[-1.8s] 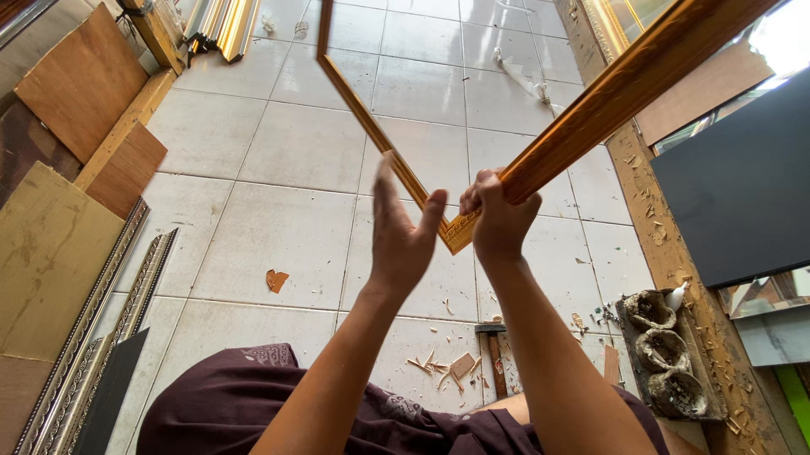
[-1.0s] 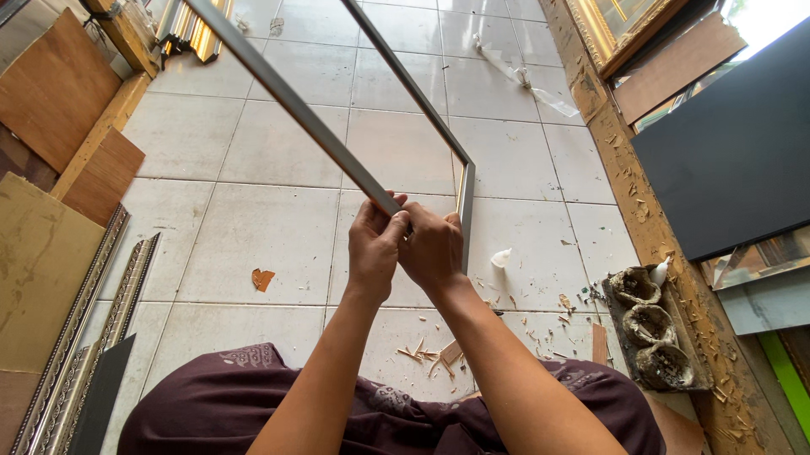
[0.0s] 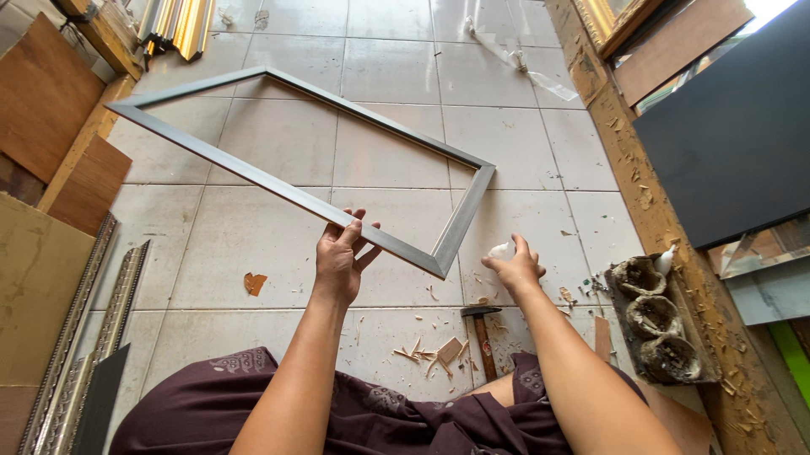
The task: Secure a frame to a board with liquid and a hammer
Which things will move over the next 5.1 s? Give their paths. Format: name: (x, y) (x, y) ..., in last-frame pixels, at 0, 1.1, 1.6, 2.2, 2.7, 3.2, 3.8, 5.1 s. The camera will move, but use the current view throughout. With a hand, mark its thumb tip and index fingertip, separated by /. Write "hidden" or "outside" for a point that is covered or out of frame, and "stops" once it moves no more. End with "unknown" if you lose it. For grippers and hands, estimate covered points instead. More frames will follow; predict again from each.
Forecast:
gold picture frame with gray back: (316, 158) (320, 164) (319, 163) (318, 164) (316, 163) (316, 161) (312, 162) (389, 133)
small white glue bottle: (501, 252) (444, 280) (444, 277) (447, 281) (500, 246) (496, 252) stops
left hand: (360, 220)/(348, 211) (353, 234)/(342, 221) (353, 234)/(345, 220) (352, 234)/(346, 220) (351, 233)/(345, 218) (353, 229)/(345, 217) (370, 226)/(358, 213) (304, 204)/(328, 206)
right hand: (485, 262)/(514, 238) (435, 290)/(440, 290) (432, 286)/(438, 283) (436, 293)/(441, 292) (491, 251)/(497, 240) (426, 260)/(453, 261) (384, 263)/(392, 205) (492, 208)/(455, 210)

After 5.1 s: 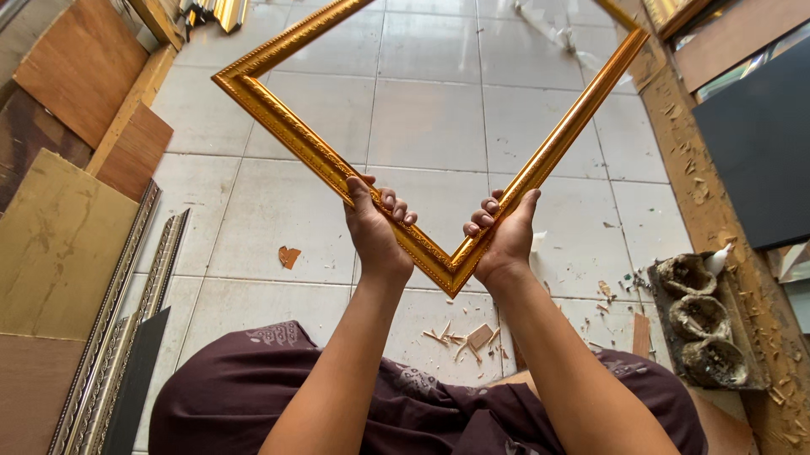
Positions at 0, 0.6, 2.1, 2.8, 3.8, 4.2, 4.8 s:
gold picture frame with gray back: (437, 107) (439, 141) (483, 136) (397, 150) (492, 110) (457, 5) (371, 140)
small white glue bottle: (537, 241) (537, 241) (537, 241) (537, 241) (537, 241) (537, 241) (513, 240)
left hand: (347, 177)/(370, 181) (354, 200)/(371, 201) (446, 245)/(453, 236) (355, 202)/(408, 182) (420, 178)/(390, 187) (364, 8)/(399, 42) (387, 213)/(385, 208)
right hand: (540, 192)/(498, 193) (514, 203)/(480, 207) (469, 201)/(459, 204) (431, 229)/(436, 200) (565, 172)/(557, 168) (507, 130)/(507, 110) (511, 226)/(487, 190)

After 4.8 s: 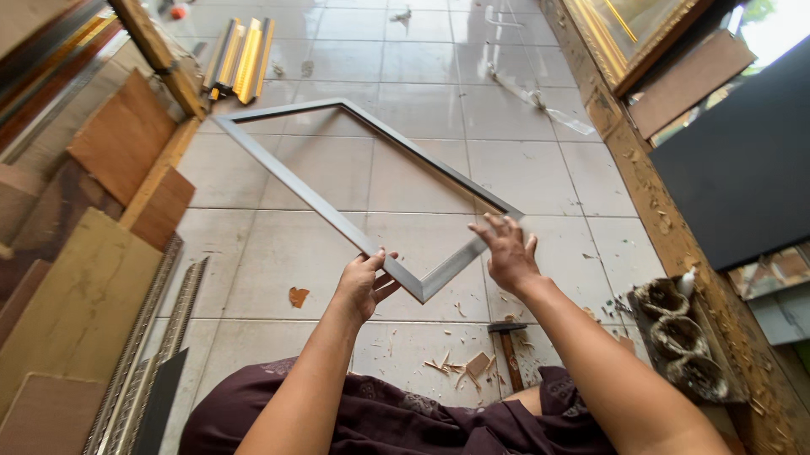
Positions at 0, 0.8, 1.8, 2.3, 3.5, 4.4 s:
gold picture frame with gray back: (370, 190) (368, 183) (369, 183) (369, 184) (375, 188) (349, 149)
small white glue bottle: (498, 272) (469, 271) (449, 288) (452, 295) (529, 270) (529, 270)
left hand: (385, 252)/(383, 248) (398, 262)/(386, 256) (401, 259)/(389, 255) (401, 259)/(391, 255) (403, 269)/(390, 261) (334, 247)/(358, 252)
right hand: (496, 260)/(472, 229) (461, 277)/(465, 272) (442, 294)/(443, 292) (443, 302)/(445, 301) (426, 271)/(454, 284) (360, 221)/(390, 219)

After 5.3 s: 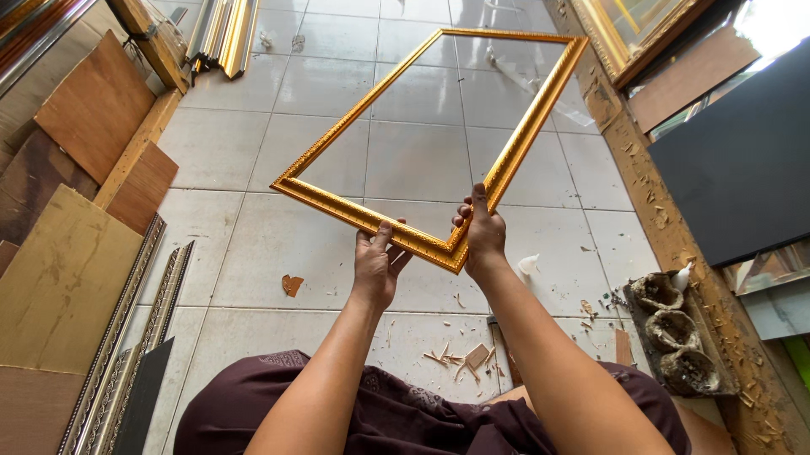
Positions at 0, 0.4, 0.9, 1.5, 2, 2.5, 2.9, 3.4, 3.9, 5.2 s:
gold picture frame with gray back: (443, 139) (427, 162) (418, 173) (424, 176) (422, 176) (414, 170) stops
left hand: (388, 219)/(379, 223) (398, 231)/(381, 233) (390, 242)/(372, 244) (391, 249)/(374, 250) (390, 260)/(373, 267) (503, 311)/(496, 278) (721, 426)/(708, 387) (563, 317)/(556, 306) (466, 400)/(459, 381) outside
right hand: (481, 182)/(467, 201) (478, 203)/(463, 221) (466, 217)/(448, 234) (468, 239)/(440, 252) (511, 264)/(505, 276) (611, 290)/(603, 303) (697, 449)/(740, 444) (691, 451)/outside (681, 399)/(681, 382) outside

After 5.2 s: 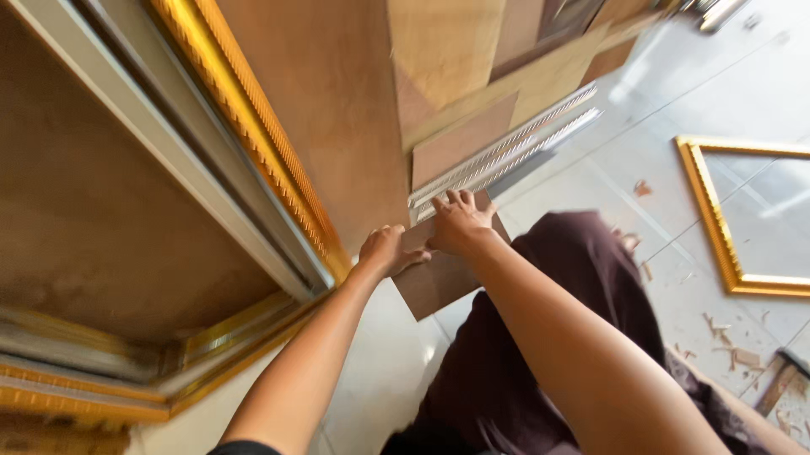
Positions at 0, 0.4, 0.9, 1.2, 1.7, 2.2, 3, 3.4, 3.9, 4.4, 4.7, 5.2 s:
gold picture frame with gray back: (766, 217) (766, 217) (766, 217) (766, 217) (787, 208) outside outside (796, 181) outside outside outside outside
scuffed rectangular plywood board: (445, 263) (665, 104) (777, 268) outside outside outside (726, 264) (704, 284) (706, 282) (693, 278) (698, 280) (705, 288)
left hand: (428, 259)/(404, 241) (639, 109)/(585, 90) (775, 239)/(779, 203) (792, 219)/(773, 219) (758, 300)/(751, 274) outside (768, 187)/(761, 184) (723, 228)/(723, 217) (716, 245)/(724, 236) (707, 291)/(730, 263) (681, 298)/(676, 283) (689, 329)/(706, 304)
right hand: (425, 247)/(431, 203) (761, 114)/(779, 112) outside outside outside outside (772, 308)/(768, 309) (741, 318)/(765, 327) (696, 311)/(724, 292) (685, 316)/(715, 297) (691, 313)/(714, 299) (735, 303)/(744, 275)

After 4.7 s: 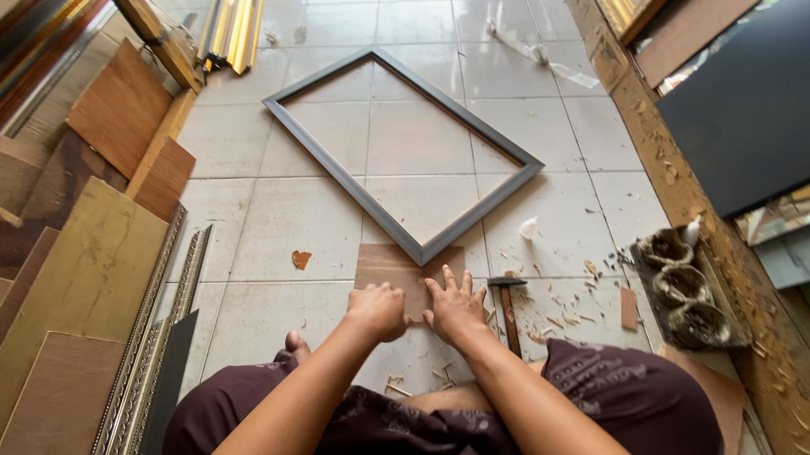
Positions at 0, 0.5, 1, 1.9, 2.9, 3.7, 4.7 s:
gold picture frame with gray back: (399, 148) (400, 150) (389, 166) (382, 162) (384, 165) (371, 158) (376, 160)
scuffed rectangular plywood board: (408, 281) (413, 289) (406, 304) (406, 304) (410, 304) (364, 270) (374, 283)
left hand: (407, 318)/(397, 301) (431, 343)/(425, 300) (424, 369)/(419, 317) (425, 324)/(419, 280) (389, 282)/(365, 272) (400, 289)/(385, 246) (407, 287)/(404, 260)
right hand: (426, 316)/(428, 285) (442, 269)/(427, 242) (426, 279)/(402, 274) (461, 276)/(442, 258) (458, 290)/(470, 275) (433, 256)/(431, 239) (410, 332)/(406, 298)

